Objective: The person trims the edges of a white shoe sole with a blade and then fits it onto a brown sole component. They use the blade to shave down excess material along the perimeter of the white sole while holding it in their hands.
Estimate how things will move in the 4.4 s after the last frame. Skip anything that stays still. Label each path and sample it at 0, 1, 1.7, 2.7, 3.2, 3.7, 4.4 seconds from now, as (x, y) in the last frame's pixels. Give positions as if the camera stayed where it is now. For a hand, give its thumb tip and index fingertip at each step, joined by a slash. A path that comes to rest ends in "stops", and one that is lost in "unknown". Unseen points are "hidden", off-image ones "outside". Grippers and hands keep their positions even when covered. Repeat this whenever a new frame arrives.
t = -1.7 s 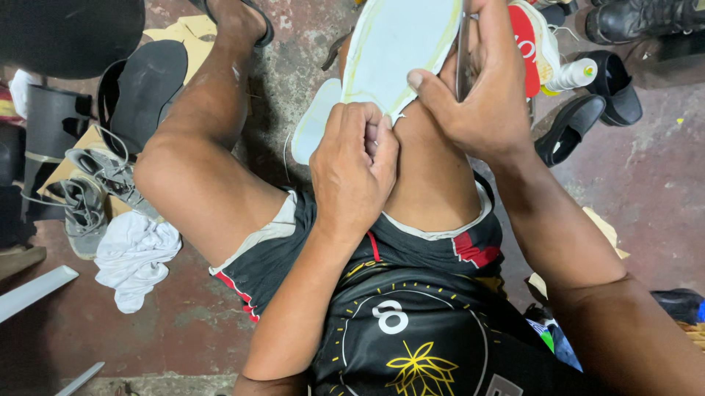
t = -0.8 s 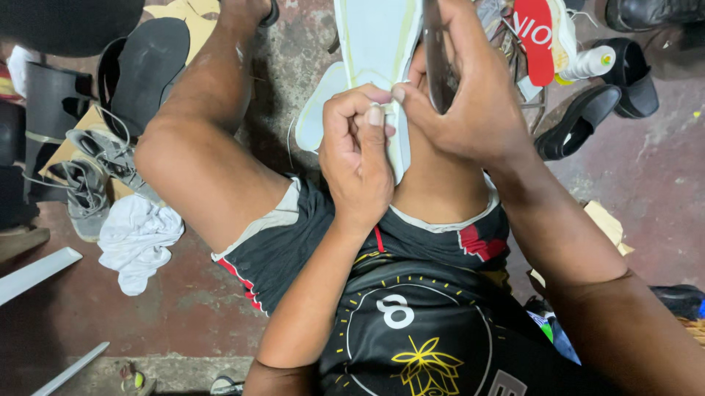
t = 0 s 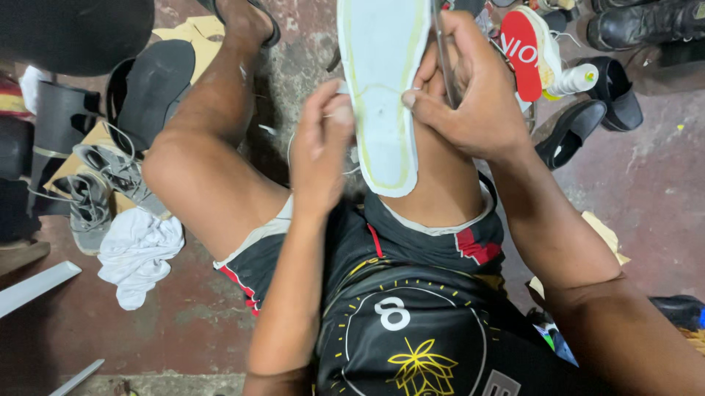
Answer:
white shoe sole: (382, 77) (268, 101) (268, 103) (273, 104) (286, 119) (275, 111) (309, 90)
curved metal blade: (445, 57) (399, 175) (344, 160) (338, 157) (383, 71) (368, 64) (383, 51)
left hand: (347, 118)/(338, 92) (288, 128)/(274, 103) (291, 134)/(274, 109) (294, 130)/(283, 111) (270, 134)/(310, 122) (280, 141)/(279, 128) (286, 135)/(297, 107)
right hand: (409, 99)/(421, 32) (386, 151)/(381, 125) (345, 134)/(331, 105) (330, 134)/(325, 99) (333, 93)/(324, 76) (310, 107)/(300, 84) (327, 91)/(326, 59)

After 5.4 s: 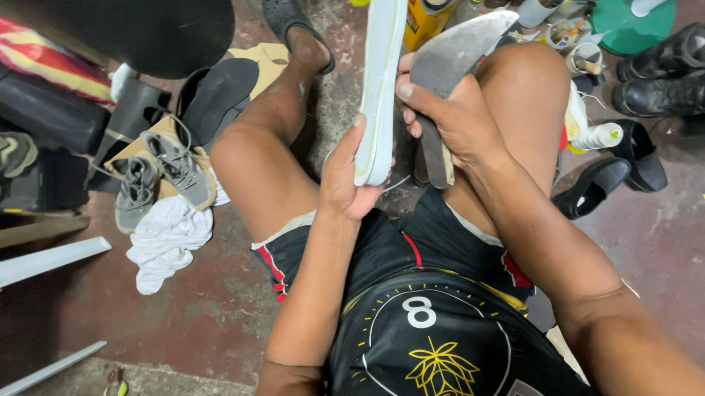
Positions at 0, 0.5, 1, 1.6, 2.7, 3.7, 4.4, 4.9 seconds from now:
white shoe sole: (380, 82) (293, 88) (366, 213) (368, 195) (382, 163) (393, 169) (389, 172) (393, 177)
curved metal blade: (446, 68) (452, 106) (465, 65) (437, 55) (397, 150) (405, 132) (408, 152) (411, 127)
left hand: (356, 121)/(384, 121) (335, 125)/(350, 104) (338, 134)/(357, 131) (362, 133)/(420, 139) (350, 100)/(347, 76) (354, 108)/(349, 82) (357, 118)/(344, 86) (366, 121)/(351, 88)
right hand: (404, 84)/(401, 67) (392, 136)/(401, 90) (420, 140)/(403, 97) (399, 105)/(390, 77) (388, 129)/(383, 83) (394, 113)/(390, 68) (391, 135)/(390, 91) (404, 108)/(398, 72)

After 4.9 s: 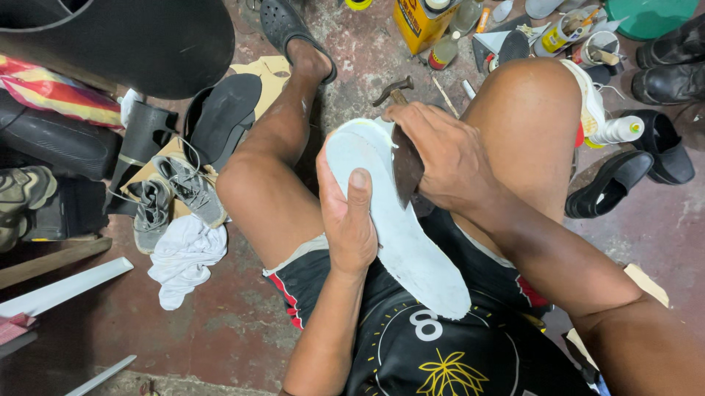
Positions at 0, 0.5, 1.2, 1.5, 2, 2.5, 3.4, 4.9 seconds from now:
white shoe sole: (391, 220) (390, 222) (385, 239) (383, 209) (375, 237) (356, 215) (354, 212) (340, 212)
curved metal blade: (407, 167) (402, 179) (408, 179) (408, 177) (405, 197) (401, 207) (400, 200) (402, 233)
left hand: (359, 171)/(345, 131) (360, 173)/(349, 135) (357, 175)/(354, 132) (383, 199)/(341, 135) (397, 211)/(345, 152) (383, 212)/(338, 147) (383, 216)/(350, 152) (377, 228)/(349, 175)
right hand: (398, 148)/(389, 116) (390, 159)/(384, 122) (398, 157)/(387, 122) (401, 162)/(396, 125) (393, 178)/(387, 137) (386, 193)/(386, 149) (387, 193)/(389, 150) (404, 213)/(387, 176)

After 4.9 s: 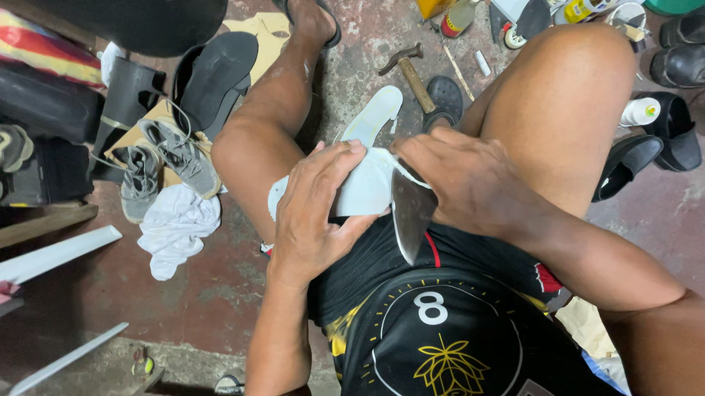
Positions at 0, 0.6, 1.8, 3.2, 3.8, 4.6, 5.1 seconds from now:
white shoe sole: (347, 189) (345, 187) (312, 212) (357, 257) (352, 254) (358, 243) (357, 245)
curved metal blade: (411, 215) (407, 213) (442, 133) (395, 154) (402, 157) (385, 114) (387, 111)
left hand: (385, 208)/(359, 149) (383, 208)/(356, 155) (237, 164)/(281, 108) (350, 171)/(411, 195) (345, 171)/(385, 175) (342, 160)/(371, 156) (353, 162)/(382, 160)
right hand: (414, 192)/(398, 152) (409, 191)/(392, 152) (437, 139)/(429, 137) (388, 158)/(366, 119) (397, 161)/(371, 119) (387, 102)/(377, 81) (391, 101)/(380, 75)

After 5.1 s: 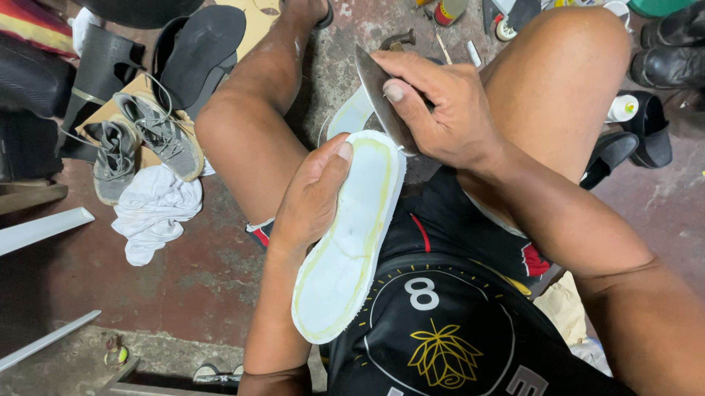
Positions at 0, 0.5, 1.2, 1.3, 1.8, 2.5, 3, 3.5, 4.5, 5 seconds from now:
white shoe sole: (350, 235) (346, 233) (349, 193) (350, 186) (352, 187) (307, 159) (315, 157) (321, 156) (338, 141) (334, 138)
curved metal blade: (383, 99) (387, 115) (424, 64) (418, 55) (378, 63) (592, 40) (466, 154) (470, 147) hidden hidden
brown and red cardboard insole: hidden hidden hidden hidden hidden hidden (579, 68) (583, 70) (426, 45) (328, 120)
left hand: (348, 149)/(377, 149) (344, 145)/(377, 148) (315, 113)/(336, 110) (316, 110)/(337, 107) (298, 96)/(349, 77) (240, 86)/(290, 67) (267, 78)/(311, 79) (288, 77)/(327, 90) (324, 51)/(374, 53) (308, 47)/(366, 53)
right hand: (390, 86)/(379, 58) (393, 105)/(387, 73) (407, 104)/(402, 16) (390, 100)/(396, 8) (362, 92)/(367, 64) (543, 62)/(594, 11) (456, 171)/(491, 131) (576, 105)/(585, 112) outside (346, 37)/(333, 20)

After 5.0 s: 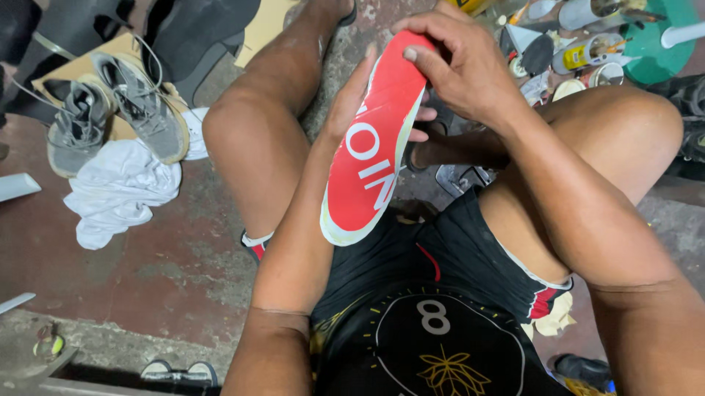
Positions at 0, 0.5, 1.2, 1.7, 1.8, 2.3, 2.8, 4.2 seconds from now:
white shoe sole: (369, 148) (356, 101) (312, 86) (364, 114) (362, 115) (326, 95) (322, 98) (341, 85)
brown and red cardboard insole: (374, 132) (504, 16) (353, 76) (396, 157) (404, 121) (337, 89) (324, 90) (352, 76)
left hand: (366, 50)/(419, 67) (276, 37)/(349, 12) (237, 27)/outside (323, 24)/(391, 36) (308, 29)/(373, 28) (212, 50)/outside (214, 46)/outside (269, 17)/(319, 3)
right hand: (416, 51)/(406, 30) (515, 8)/(506, 4) (367, 201)/(361, 170) (409, 117)/(418, 58) (449, 64)/(456, 53) (416, 101)/(422, 108) (395, 116)/(410, 117) (387, 119)/(371, 82)

